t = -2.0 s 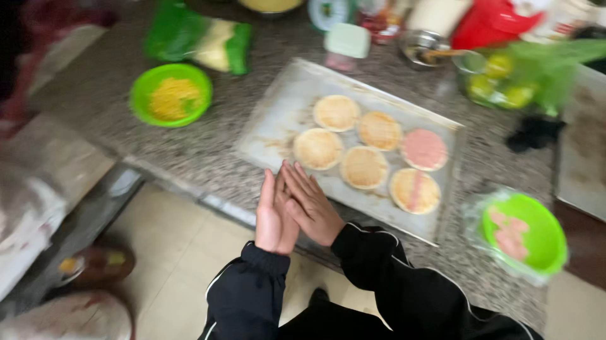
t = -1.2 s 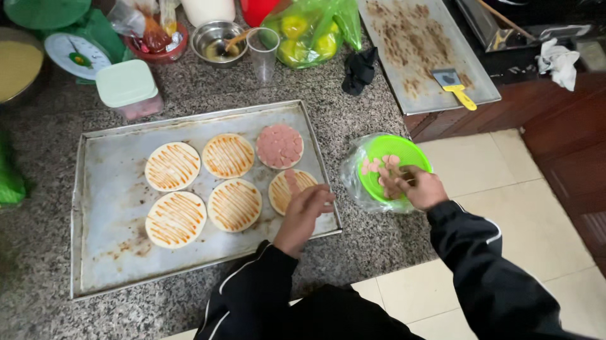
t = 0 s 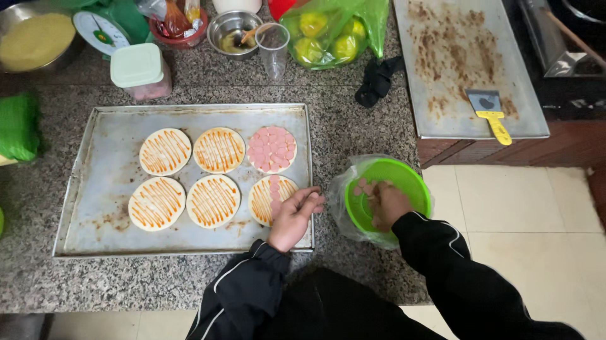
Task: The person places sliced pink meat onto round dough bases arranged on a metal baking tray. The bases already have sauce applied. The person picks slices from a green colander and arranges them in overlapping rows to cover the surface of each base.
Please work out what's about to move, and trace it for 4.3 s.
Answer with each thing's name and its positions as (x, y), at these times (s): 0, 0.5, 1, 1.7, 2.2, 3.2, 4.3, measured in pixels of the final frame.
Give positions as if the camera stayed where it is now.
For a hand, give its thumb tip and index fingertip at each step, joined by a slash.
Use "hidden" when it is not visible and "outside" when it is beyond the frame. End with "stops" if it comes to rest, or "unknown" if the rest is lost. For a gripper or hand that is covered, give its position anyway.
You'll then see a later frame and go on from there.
handful of pink meat slices: (377, 198) (394, 193) (310, 206) (258, 197) (268, 194) (277, 180) (275, 182)
left hand: (316, 194)/(320, 188) (325, 193)/(328, 184) (300, 204)/(304, 190) (253, 195)/(256, 195) (265, 194)/(265, 193) (262, 177)/(257, 178) (265, 175)/(264, 172)
right hand: (372, 204)/(377, 193) (403, 172)/(395, 188) (303, 192)/(296, 196) (262, 192)/(258, 194) (271, 197)/(271, 192) (283, 181)/(279, 176) (275, 185)/(273, 178)

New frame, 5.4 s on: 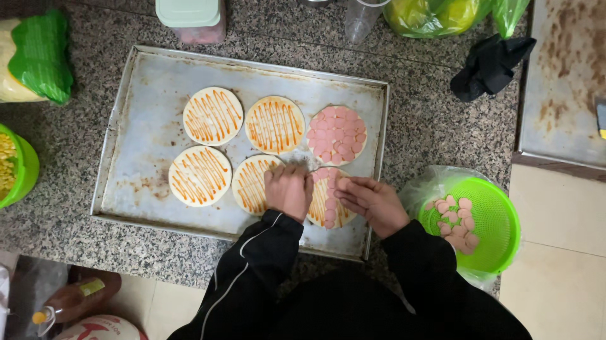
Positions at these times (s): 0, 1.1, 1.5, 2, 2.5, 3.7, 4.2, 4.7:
handful of pink meat slices: (342, 185) (334, 193) (341, 189) (340, 191) (332, 198) (341, 199) (332, 202) (333, 212)
left hand: (313, 176)/(306, 176) (328, 196)/(327, 195) (313, 191)/(307, 194) (306, 187)/(298, 188) (329, 197)/(330, 193) (306, 202)/(296, 208) (323, 204)/(324, 199) (331, 216)/(321, 221)
right hand: (346, 184)/(344, 182) (334, 191)/(330, 189) (340, 187)/(341, 187) (346, 185)/(339, 186) (332, 193)/(326, 202) (339, 197)/(332, 189) (337, 192)/(328, 197) (326, 205)/(323, 202)

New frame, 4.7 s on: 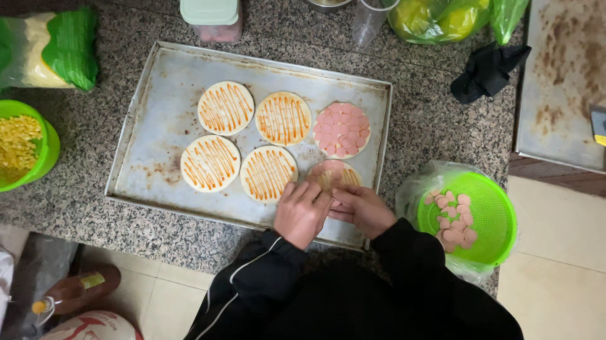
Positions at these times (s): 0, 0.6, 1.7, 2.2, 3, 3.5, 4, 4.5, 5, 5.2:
handful of pink meat slices: (335, 199) (346, 198) (351, 200) (346, 197) (346, 202) (354, 192) (354, 188) (342, 195) (356, 193) (355, 191)
left hand: (334, 198)/(324, 203) (313, 200)/(307, 205) (326, 208)/(321, 210) (321, 202)/(313, 203) (344, 206)/(337, 199) (326, 174)/(323, 177) (328, 175)/(320, 173) (342, 191)/(337, 188) (328, 186)/(322, 190) (325, 187)/(319, 189)
right hand: (329, 191)/(326, 191) (342, 194)/(337, 188) (347, 199)/(346, 189) (346, 196)/(345, 193) (343, 192)/(338, 197) (350, 186)/(350, 189) (356, 185)/(352, 185) (346, 198)/(341, 191) (356, 189)/(352, 187) (355, 192)/(349, 186)

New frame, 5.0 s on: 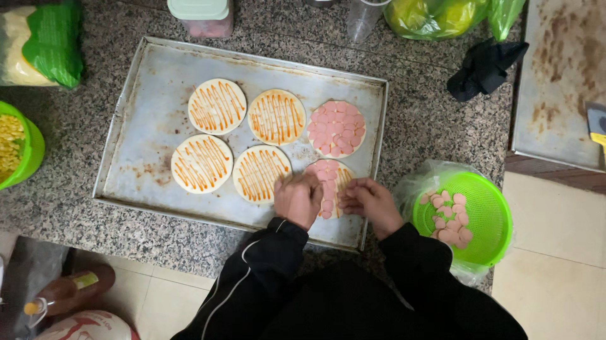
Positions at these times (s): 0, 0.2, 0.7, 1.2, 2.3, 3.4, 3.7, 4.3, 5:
handful of pink meat slices: (351, 193) (350, 191) (339, 192) (345, 191) (339, 197) hidden hidden hidden hidden
left hand: (323, 187)/(317, 190) (320, 187)/(313, 189) (335, 190)/(332, 182) (314, 193)/(310, 196) (340, 198)/(337, 191) (313, 180)/(305, 179) (310, 178)/(302, 177) (421, 220)/(396, 189) (414, 222)/(405, 197)
right hand: (352, 189)/(347, 187) (351, 192)/(345, 186) (340, 192)/(338, 190) (353, 193)/(344, 180) (360, 164)/(333, 170) (356, 173)/(342, 178) (409, 164)/(395, 163) (435, 211)/(443, 193) (436, 213)/(440, 197)

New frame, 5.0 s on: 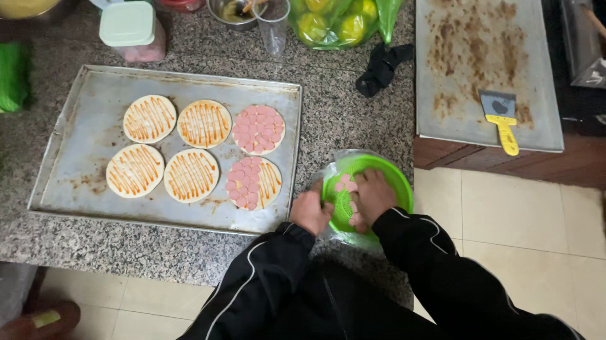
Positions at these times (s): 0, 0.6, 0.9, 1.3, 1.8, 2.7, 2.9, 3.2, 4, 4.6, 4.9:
handful of pink meat slices: (363, 184) (362, 189) (341, 181) (296, 182) (276, 181) (270, 178) (275, 178) (278, 176) (295, 166) (282, 174) (262, 168)
left hand: (327, 202)/(322, 182) (327, 200)/(322, 177) (324, 185)/(326, 171) (292, 187)/(291, 181) (214, 178)/(213, 184) (265, 179)/(261, 175) (268, 181)/(266, 176) (271, 173)/(268, 170) (265, 162)/(261, 149) (281, 176)/(279, 174) (267, 166)/(265, 165)
right hand: (352, 194)/(356, 179) (358, 188)/(361, 182) (339, 181)/(340, 172) (293, 177)/(295, 176) (274, 175)/(276, 176) (271, 178)/(274, 175) (278, 174)/(277, 173) (282, 173)/(281, 170) (294, 165)/(296, 163) (282, 174)/(285, 172) (298, 161)/(297, 161)

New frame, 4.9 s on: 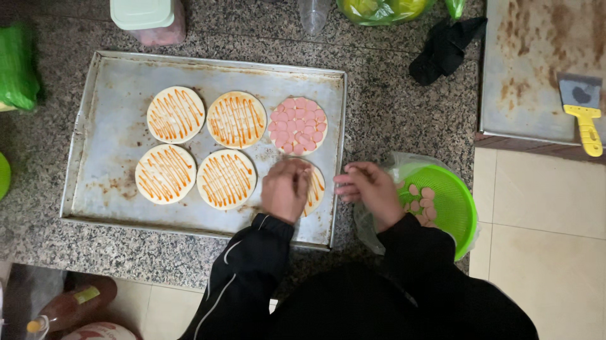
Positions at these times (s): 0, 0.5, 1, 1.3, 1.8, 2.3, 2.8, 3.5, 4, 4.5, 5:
handful of pink meat slices: hidden hidden hidden hidden (409, 190) (416, 199) (366, 196) (347, 180) (346, 187) (332, 198) (313, 198)
left hand: (311, 171)/(308, 169) (317, 173)/(311, 173) (318, 173)/(311, 177) (384, 203)/(369, 188) (380, 209)/(371, 195) (380, 200)/(375, 182) (343, 198)/(338, 195) (322, 185)/(313, 187) (319, 186)/(310, 186) (331, 201)/(327, 196) (321, 201)/(317, 203)
right hand: (350, 170)/(347, 168) (361, 166)/(355, 166) (419, 163)/(411, 163) (409, 192)/(415, 184) (388, 192)/(405, 188) (405, 194)/(403, 193) (369, 204)/(359, 191) (352, 179)/(350, 169) (350, 184)/(346, 180) (339, 192)/(331, 189) (352, 183)/(344, 180)

